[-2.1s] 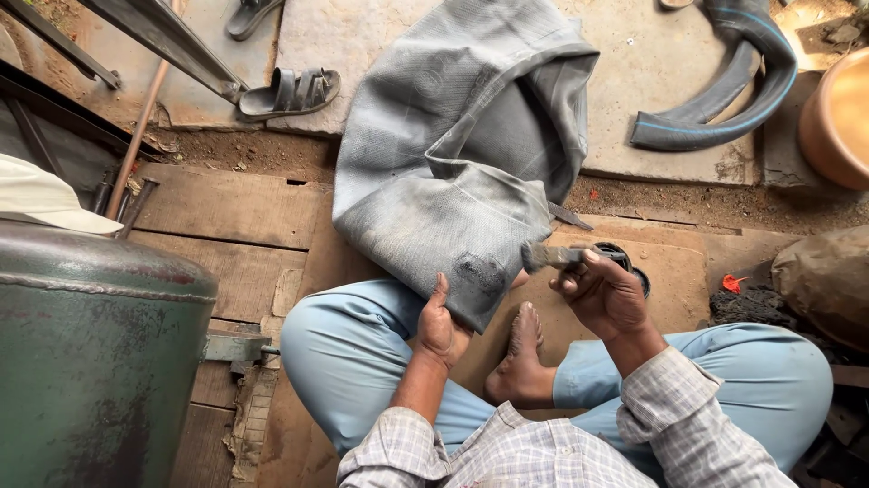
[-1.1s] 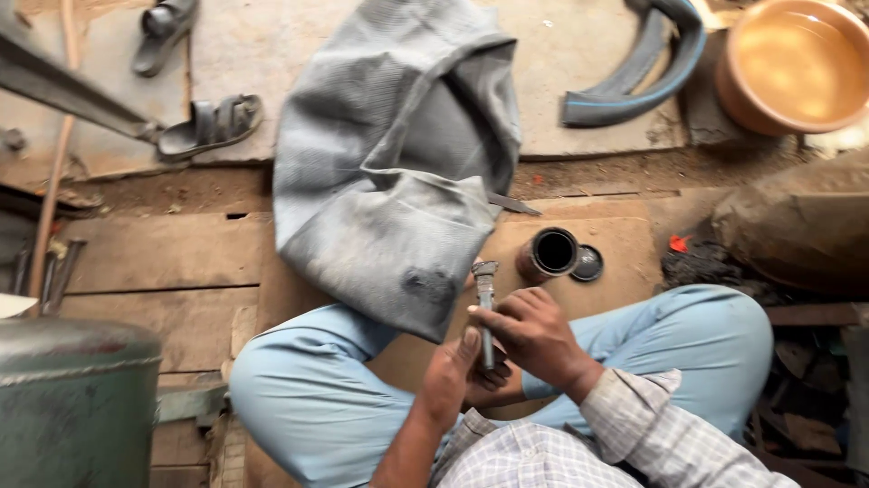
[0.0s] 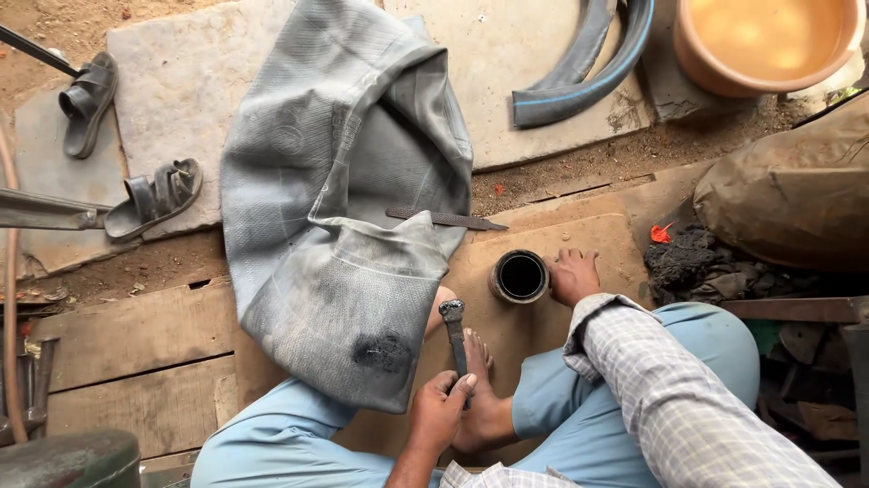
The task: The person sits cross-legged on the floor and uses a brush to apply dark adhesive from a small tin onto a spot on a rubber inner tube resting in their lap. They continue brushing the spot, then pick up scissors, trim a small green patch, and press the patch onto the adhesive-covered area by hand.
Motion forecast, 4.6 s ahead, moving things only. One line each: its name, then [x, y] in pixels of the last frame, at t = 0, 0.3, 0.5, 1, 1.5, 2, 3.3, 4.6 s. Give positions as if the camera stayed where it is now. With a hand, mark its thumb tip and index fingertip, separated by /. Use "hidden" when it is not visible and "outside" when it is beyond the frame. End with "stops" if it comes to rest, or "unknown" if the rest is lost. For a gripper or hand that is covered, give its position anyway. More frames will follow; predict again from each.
black-handled brush: [458, 350] [461, 351] [467, 349] [468, 352] [471, 348] [477, 344] [472, 343] [454, 346]
small adhesive tin: [519, 277] [519, 277] [519, 277] [508, 281] [501, 284] [507, 283] [509, 279] [686, 465]
round tin lid: [567, 249] [574, 237] [540, 250] [516, 276] [505, 279] [510, 278] [515, 273] [687, 464]
left hand: [473, 377]/[470, 393] [475, 378]/[470, 396] [478, 377]/[474, 386] [481, 382]/[475, 392] [483, 382]/[477, 391] [487, 375]/[483, 385] [482, 375]/[474, 377] [468, 381]/[469, 382]
right hand: [552, 286]/[545, 257] [556, 247]/[585, 222] [538, 271]/[570, 245] [512, 308]/[522, 247] [489, 292]/[503, 242] [495, 292]/[509, 241] [504, 301]/[525, 231] outside/[708, 434]

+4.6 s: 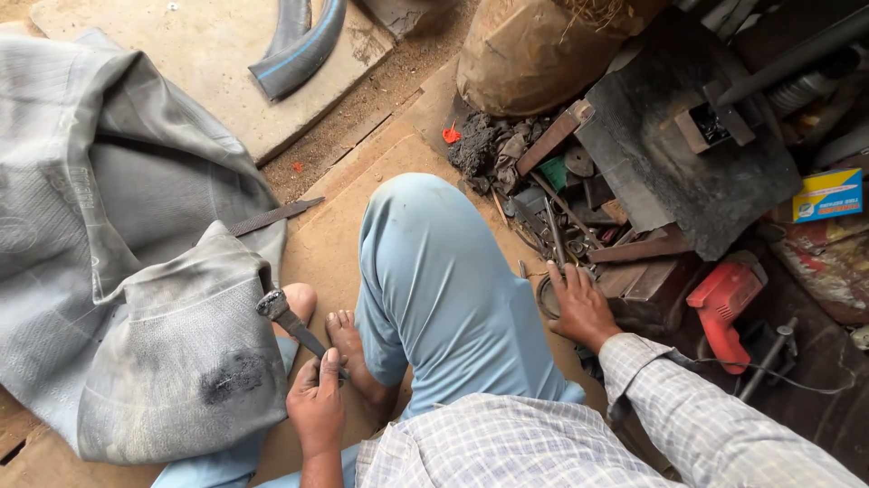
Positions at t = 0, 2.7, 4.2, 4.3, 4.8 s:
black-handled brush: [301, 333] [337, 293] [229, 357] [229, 368] [223, 367]
large grey rubber inner tube: [136, 258] [136, 258] [160, 271] stops
left hand: [332, 354]/[338, 354] [361, 320]/[363, 320] [260, 416]/[258, 405] [256, 421]/[255, 407] [256, 424]/[256, 411]
right hand: [552, 328]/[554, 261] outside [222, 368]/[213, 364] [221, 378]/[213, 375] [216, 378]/[210, 374]

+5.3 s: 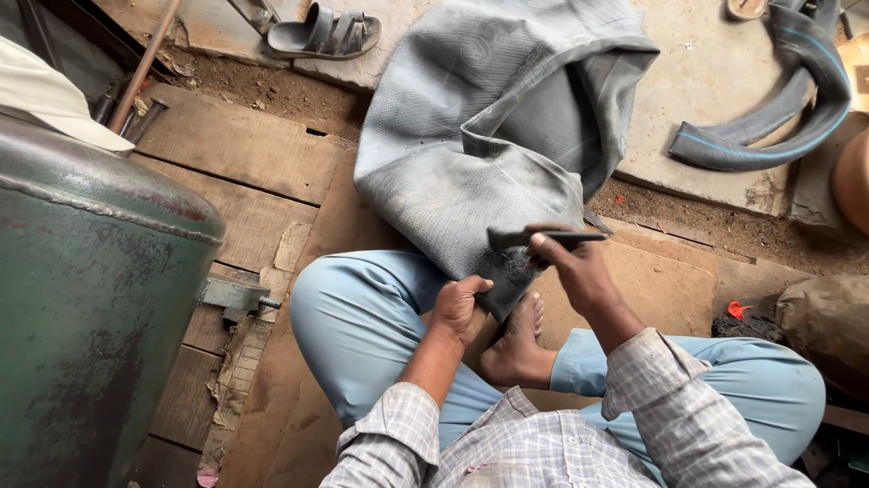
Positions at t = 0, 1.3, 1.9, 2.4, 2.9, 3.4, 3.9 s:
black-handled brush: [543, 239] [581, 264] [600, 278] [613, 289] [608, 290] [542, 254] [530, 251]
left hand: [486, 282]/[494, 277] [502, 287]/[511, 279] [489, 272]/[505, 265] [471, 254]/[488, 246] [460, 251]/[483, 244] [457, 248]/[488, 244] [458, 248]/[492, 247]
right hand: [540, 237]/[533, 228] [577, 268]/[568, 260] [606, 270]/[589, 268] [616, 288]/[607, 278] [613, 291]/[601, 280] [537, 256]/[534, 242] [527, 254]/[523, 243]

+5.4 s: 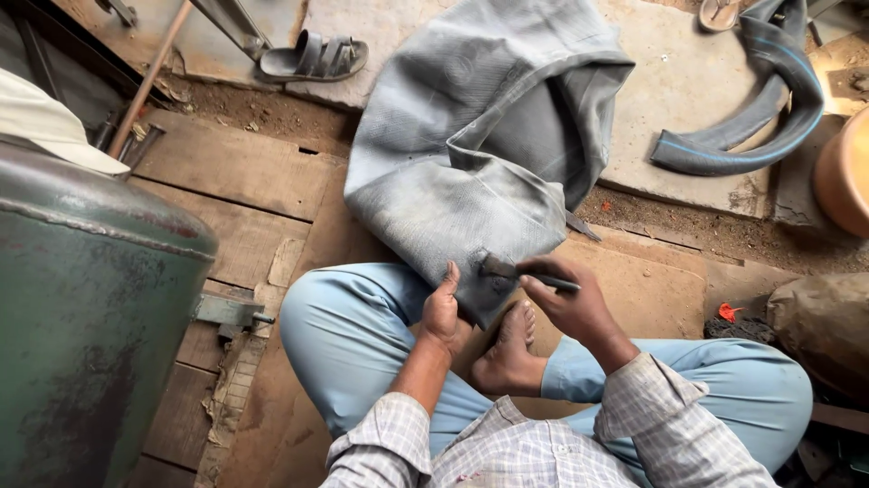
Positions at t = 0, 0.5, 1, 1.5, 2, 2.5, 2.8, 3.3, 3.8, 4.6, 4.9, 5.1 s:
black-handled brush: [527, 275] [552, 288] [557, 289] [559, 289] [561, 274] [558, 269] [541, 268] [523, 264] [523, 261] [527, 259] [527, 269] [531, 269]
left hand: [453, 261]/[487, 259] [448, 261]/[477, 256] [491, 294]/[503, 280] [486, 297]/[493, 282] [485, 295]/[493, 288] [485, 293]/[498, 285] [456, 262]/[490, 261] stops
right hand: [529, 279]/[526, 267] [554, 292]/[548, 281] [562, 293]/[560, 279] [564, 291]/[560, 279] [564, 276]/[560, 264] [559, 270]/[557, 259] [540, 276]/[536, 260] [513, 277]/[506, 261] [515, 272]/[507, 255] [522, 267]/[518, 250] [525, 275]/[522, 257] [526, 279]/[523, 257]

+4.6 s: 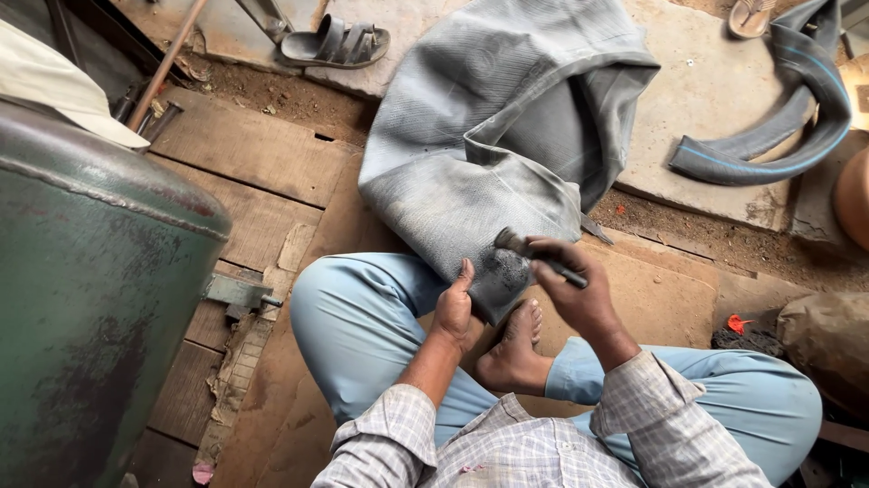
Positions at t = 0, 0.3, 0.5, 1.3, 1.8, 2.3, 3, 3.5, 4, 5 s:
black-handled brush: [539, 258] [538, 267] [543, 267] [525, 282] [529, 287] [529, 292] [559, 305] [607, 269] [549, 250] [535, 246]
left hand: [463, 258]/[500, 261] [463, 258]/[498, 261] [464, 258]/[499, 262] [461, 259]/[497, 261] [461, 258]/[498, 261] [464, 263]/[498, 269] [490, 282]/[511, 276] [493, 301]/[509, 285] [489, 296]/[502, 287] [492, 296]/[503, 290]
right hand: [534, 265]/[530, 248] [537, 274]/[534, 255] [538, 278]/[536, 256] [529, 294]/[523, 274] [532, 297]/[524, 278] [527, 305]/[517, 286] [555, 323]/[548, 304] [626, 263]/[611, 254] [546, 252]/[543, 243] [529, 251]/[529, 240]

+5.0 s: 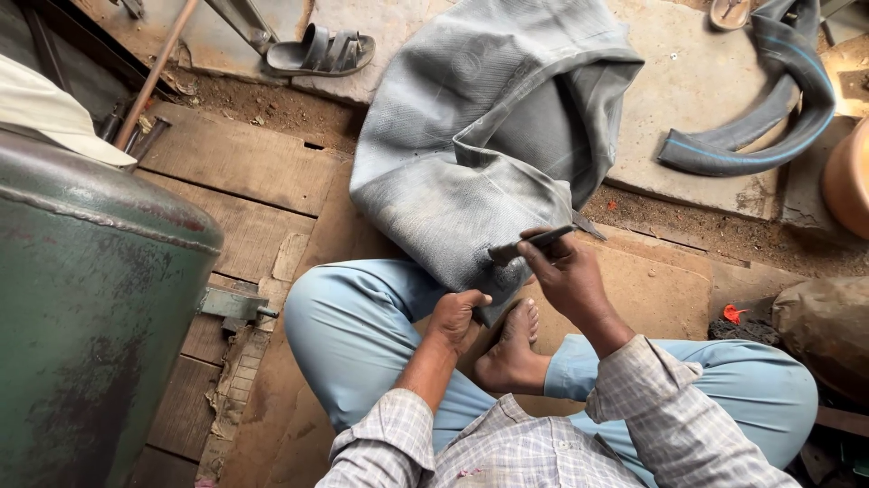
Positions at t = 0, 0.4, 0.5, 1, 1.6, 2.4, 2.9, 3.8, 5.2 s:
black-handled brush: [530, 244] [532, 244] [542, 246] [568, 251] [555, 256] [542, 265] [562, 256] [537, 245] [566, 280]
left hand: [489, 295]/[499, 288] [488, 295]/[498, 290] [489, 295]/[501, 289] [489, 294]/[502, 289] [486, 293]/[495, 287] [450, 262]/[477, 259] [453, 264]/[477, 263] [465, 262]/[493, 260] [460, 257]/[487, 258]
right hand: [524, 249]/[524, 237] [529, 250]/[529, 239] [532, 250]/[532, 240] [558, 254]/[558, 244] [553, 256]/[552, 251] [534, 259]/[534, 249] [560, 255]/[549, 248] [521, 254]/[519, 241] [555, 286]/[551, 274]

